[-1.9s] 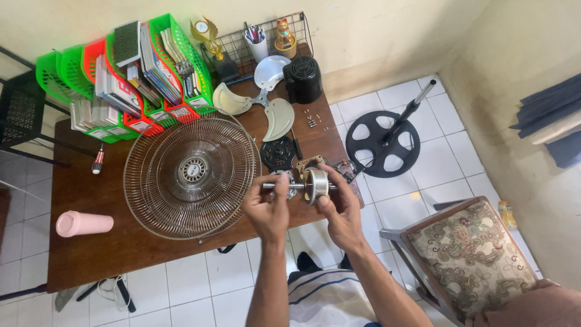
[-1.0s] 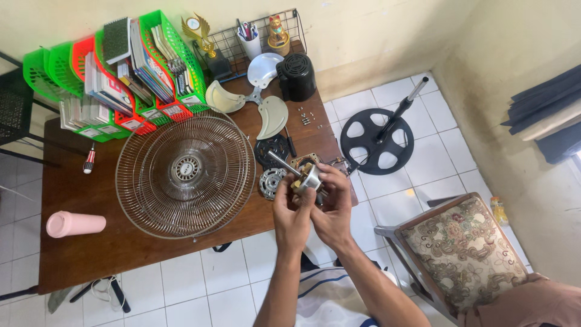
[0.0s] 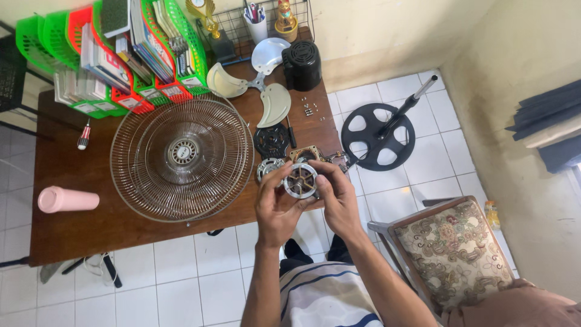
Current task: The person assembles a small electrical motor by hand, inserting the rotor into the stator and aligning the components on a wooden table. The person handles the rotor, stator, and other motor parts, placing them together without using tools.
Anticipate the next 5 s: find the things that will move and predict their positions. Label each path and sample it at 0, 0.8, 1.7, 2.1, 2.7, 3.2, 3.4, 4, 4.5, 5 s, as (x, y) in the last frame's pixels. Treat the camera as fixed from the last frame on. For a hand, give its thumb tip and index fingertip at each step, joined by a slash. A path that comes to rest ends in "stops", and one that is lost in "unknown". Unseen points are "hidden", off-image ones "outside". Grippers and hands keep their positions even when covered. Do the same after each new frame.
silver motor rotor with shaft: (300, 181) (299, 199) (261, 203) (262, 201) (254, 196) stops
left hand: (313, 198)/(290, 168) (309, 214)/(284, 188) (265, 216)/(259, 193) (262, 215)/(245, 197) (258, 211)/(244, 195) (257, 209)/(242, 196) (255, 210)/(242, 195) (246, 219)/(233, 203) (267, 198)/(259, 182) (301, 184)/(294, 173)
right hand: (321, 178)/(311, 168) (317, 186)/(309, 191) (276, 196)/(273, 196) (276, 195)/(275, 199) (265, 190)/(263, 193) (260, 189)/(263, 190) (258, 190)/(261, 189) (278, 206)/(285, 195) (315, 194)/(320, 182) (308, 181)/(316, 167)

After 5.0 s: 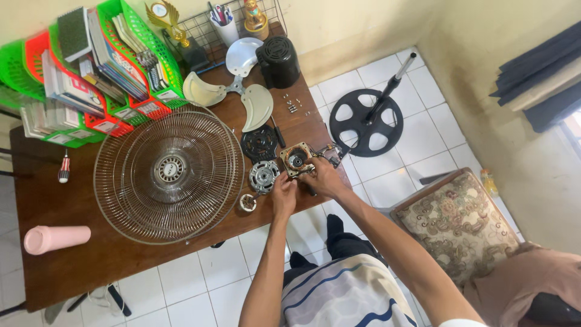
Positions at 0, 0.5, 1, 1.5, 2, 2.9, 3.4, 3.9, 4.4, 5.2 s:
square stator with copper windings: (297, 158) (296, 156) (295, 157) (298, 150) (328, 140) (322, 139) (315, 133) (308, 136) (309, 142) (310, 134)
left hand: (295, 181)/(286, 171) (295, 186)/(283, 170) (291, 186)/(284, 169) (297, 190)/(286, 170) (298, 191)/(293, 174) (308, 137)/(309, 141) (312, 158)/(301, 149) (310, 159)/(299, 150) (309, 160)/(298, 151) (314, 183)/(303, 170)
right hand: (301, 177)/(307, 162) (292, 169)/(298, 157) (289, 175)/(300, 162) (290, 166)/(302, 152) (336, 135)/(327, 139) (333, 116)/(317, 138) (324, 113)/(314, 137) (314, 115)/(314, 141) (320, 123)/(324, 132) (329, 178)/(334, 167)

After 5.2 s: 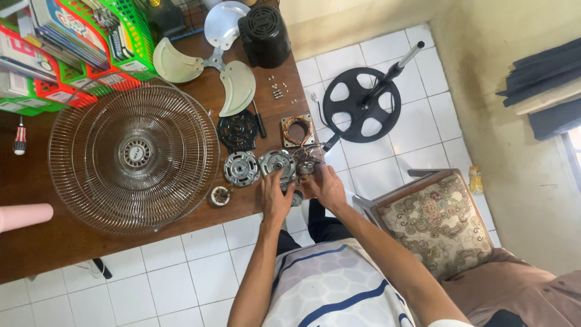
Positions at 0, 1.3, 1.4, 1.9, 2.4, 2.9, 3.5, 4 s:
left hand: (293, 185)/(282, 169) (285, 188)/(277, 184) (286, 188)/(279, 184) (286, 191)/(284, 184) (284, 183)/(279, 180) (275, 179)/(276, 180) (268, 178)/(279, 182) (267, 178)/(279, 183)
right hand: (310, 180)/(318, 168) (312, 183)/(315, 177) (315, 180)/(321, 176) (293, 192)/(295, 184) (284, 206)/(291, 192) (287, 208)/(292, 197) (284, 193)/(283, 185) (289, 188)/(292, 182)

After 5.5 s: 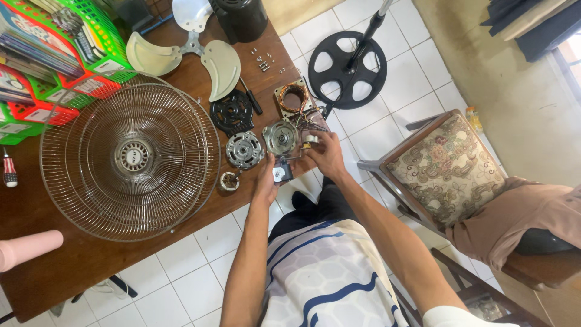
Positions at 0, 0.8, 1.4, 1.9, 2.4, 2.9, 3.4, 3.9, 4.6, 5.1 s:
metal motor housing with black neck joint: (281, 139) (275, 138) (281, 138) (281, 138) (294, 128) (305, 120) (305, 119) (305, 122) (302, 126) (289, 125)
left hand: (270, 154)/(283, 157) (273, 155)/(277, 154) (273, 154)/(276, 154) (275, 151)/(272, 153) (289, 142)/(288, 146) (302, 147)/(298, 138) (302, 146)/(304, 148) (296, 154)/(306, 149) (308, 159)/(300, 148) (300, 159)/(290, 147)
right hand: (307, 151)/(312, 133) (287, 140)/(280, 123) (304, 148)/(305, 127) (288, 170)/(290, 155) (294, 152)/(295, 142) (313, 138)/(305, 138) (314, 137)/(308, 135) (315, 144)/(306, 140) (312, 147)/(302, 143) (308, 147)/(294, 141)

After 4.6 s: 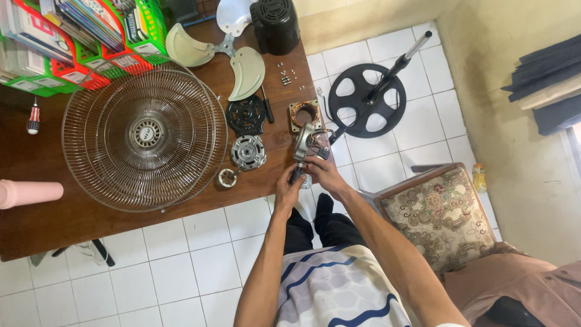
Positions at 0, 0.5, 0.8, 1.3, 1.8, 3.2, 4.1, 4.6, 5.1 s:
metal motor housing with black neck joint: (305, 144) (293, 141) (283, 147) (283, 149) (282, 149) (282, 151) (281, 148) (282, 151) (288, 151)
left hand: (305, 177)/(299, 164) (297, 175)/(290, 162) (285, 175)/(289, 169) (286, 178)/(283, 167) (271, 163)/(275, 167) (280, 163)/(278, 166) (280, 168)/(281, 169) (277, 167)/(278, 170) (261, 169)/(259, 165)
right hand: (311, 166)/(302, 160) (306, 166)/(294, 157) (287, 178)/(279, 166) (285, 177)/(277, 164) (295, 168)/(294, 151) (292, 161)/(285, 151) (272, 164)/(277, 160) (292, 178)/(293, 161) (315, 171)/(318, 156)

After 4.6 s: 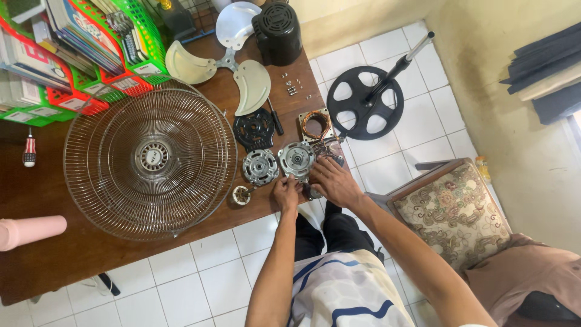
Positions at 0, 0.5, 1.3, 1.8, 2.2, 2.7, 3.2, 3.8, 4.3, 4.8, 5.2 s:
square stator with copper windings: (315, 125) (315, 125) (315, 125) (316, 129) (315, 130) (321, 127) (329, 130) (318, 151) (314, 157) (317, 159) (329, 154)
left hand: (292, 176)/(292, 178) (279, 179)/(275, 175) (307, 138)/(301, 132) (315, 134)/(301, 125) (310, 132)/(302, 131) (312, 133)/(306, 125) (309, 139)/(298, 138) (323, 141)/(316, 143) (311, 163)/(303, 143) (314, 166)/(306, 145) (320, 159)/(322, 137)
right hand: (312, 186)/(311, 169) (339, 178)/(340, 163) (347, 135)/(345, 126) (326, 135)/(335, 122) (322, 131)/(329, 126) (332, 134)/(337, 120) (335, 137)/(342, 121) (335, 163)/(336, 145) (348, 161)/(348, 139) (328, 161)/(331, 146) (339, 150)/(336, 142)

